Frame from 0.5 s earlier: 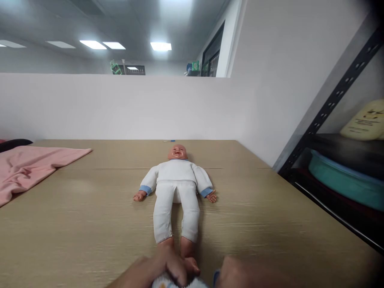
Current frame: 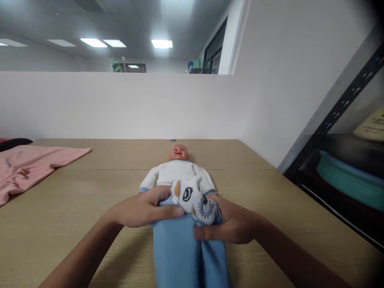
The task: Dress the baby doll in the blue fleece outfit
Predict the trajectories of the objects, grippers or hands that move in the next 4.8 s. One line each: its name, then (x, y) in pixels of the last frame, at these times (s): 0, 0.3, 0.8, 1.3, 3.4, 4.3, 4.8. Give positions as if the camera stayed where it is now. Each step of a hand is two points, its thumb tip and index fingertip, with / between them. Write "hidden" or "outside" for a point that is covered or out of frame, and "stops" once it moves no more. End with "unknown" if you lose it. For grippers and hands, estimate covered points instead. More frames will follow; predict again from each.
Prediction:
blue fleece overalls: (188, 234) (184, 216) (184, 207) (181, 200) (176, 234) (183, 219) (190, 220)
left hand: (184, 206)/(187, 201) (175, 184)/(181, 176) (168, 198)/(177, 200) (173, 218)/(179, 199) (161, 232)/(159, 221) (156, 205)/(159, 208) (186, 209)/(184, 192)
right hand: (194, 245)/(183, 222) (196, 226)/(178, 210) (190, 201)/(174, 199) (183, 214)/(166, 204) (180, 239)/(170, 221) (191, 212)/(181, 193) (201, 209)/(193, 195)

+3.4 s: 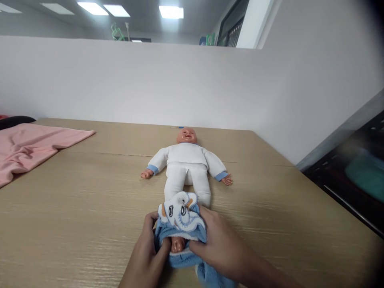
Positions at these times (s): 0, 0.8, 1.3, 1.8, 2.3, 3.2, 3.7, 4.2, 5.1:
blue fleece overalls: (186, 232) (196, 219) (205, 221) (210, 224) (211, 216) (201, 206) (210, 235) (211, 240) (200, 223)
left hand: (170, 228)/(167, 215) (166, 201)/(168, 203) (202, 211)/(198, 188) (207, 220)/(215, 200) (203, 200)/(210, 203) (200, 205)/(209, 200) (206, 230)/(204, 216) (201, 238)/(209, 213) (199, 230)/(204, 220)
right hand: (192, 239)/(180, 218) (207, 214)/(193, 188) (219, 211)/(207, 192) (229, 234)/(216, 225) (235, 230)/(203, 206) (216, 211)/(205, 187) unknown

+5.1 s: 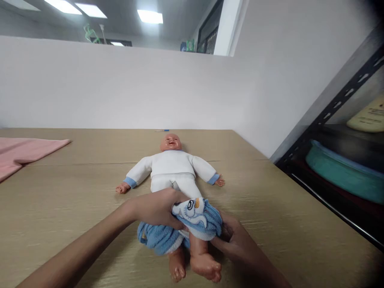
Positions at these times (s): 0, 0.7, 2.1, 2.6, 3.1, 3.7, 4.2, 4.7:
blue fleece overalls: (186, 223) (180, 209) (180, 202) (181, 197) (180, 200) (182, 199) (182, 199) (181, 196)
left hand: (185, 231)/(189, 220) (167, 193)/(164, 193) (154, 178)/(157, 179) (164, 165)/(161, 169) (157, 180)/(160, 184) (157, 175)/(158, 181) (155, 183)/(157, 183) (154, 174)/(158, 170)
right hand: (204, 232)/(198, 214) (199, 188)/(198, 188) (198, 172)/(192, 173) (189, 169)/(187, 166) (197, 177)/(195, 183) (203, 169)/(199, 173) (197, 179)/(196, 177) (202, 169)/(198, 172)

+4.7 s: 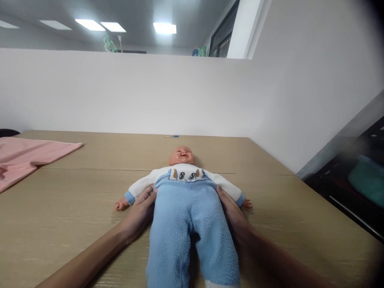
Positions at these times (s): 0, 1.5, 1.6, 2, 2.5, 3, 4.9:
right hand: (216, 185)/(210, 187) (214, 185)/(211, 186) (214, 187)/(211, 187) (207, 182)/(209, 186) (158, 168)/(155, 168) (150, 169)/(145, 166) (167, 161)/(172, 165)

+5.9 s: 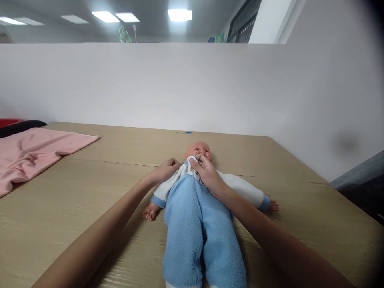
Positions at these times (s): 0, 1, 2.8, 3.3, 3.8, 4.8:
left hand: (187, 164)/(179, 168) (202, 169)/(205, 166) (221, 174)/(220, 172) (209, 168)/(212, 165) (206, 170)/(210, 166) (225, 175)/(220, 173)
right hand: (189, 157)/(193, 163) (248, 206)/(248, 188) (233, 179)/(231, 183) unknown

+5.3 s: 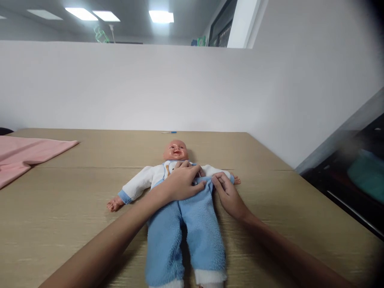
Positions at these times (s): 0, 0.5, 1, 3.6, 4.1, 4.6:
baby doll in white top: (178, 183) (177, 183) (177, 184) hidden hidden (157, 164)
blue fleece overalls: (182, 214) (182, 215) (181, 216) (134, 202) (133, 202) (151, 208)
left hand: (205, 181)/(202, 178) (204, 178)/(204, 171) (207, 180)/(207, 169) unknown
right hand: (212, 178)/(210, 184) (219, 183)/(219, 172) (221, 181)/(230, 161) (162, 198)/(161, 193) (167, 187)/(171, 190) (206, 197)/(207, 195)

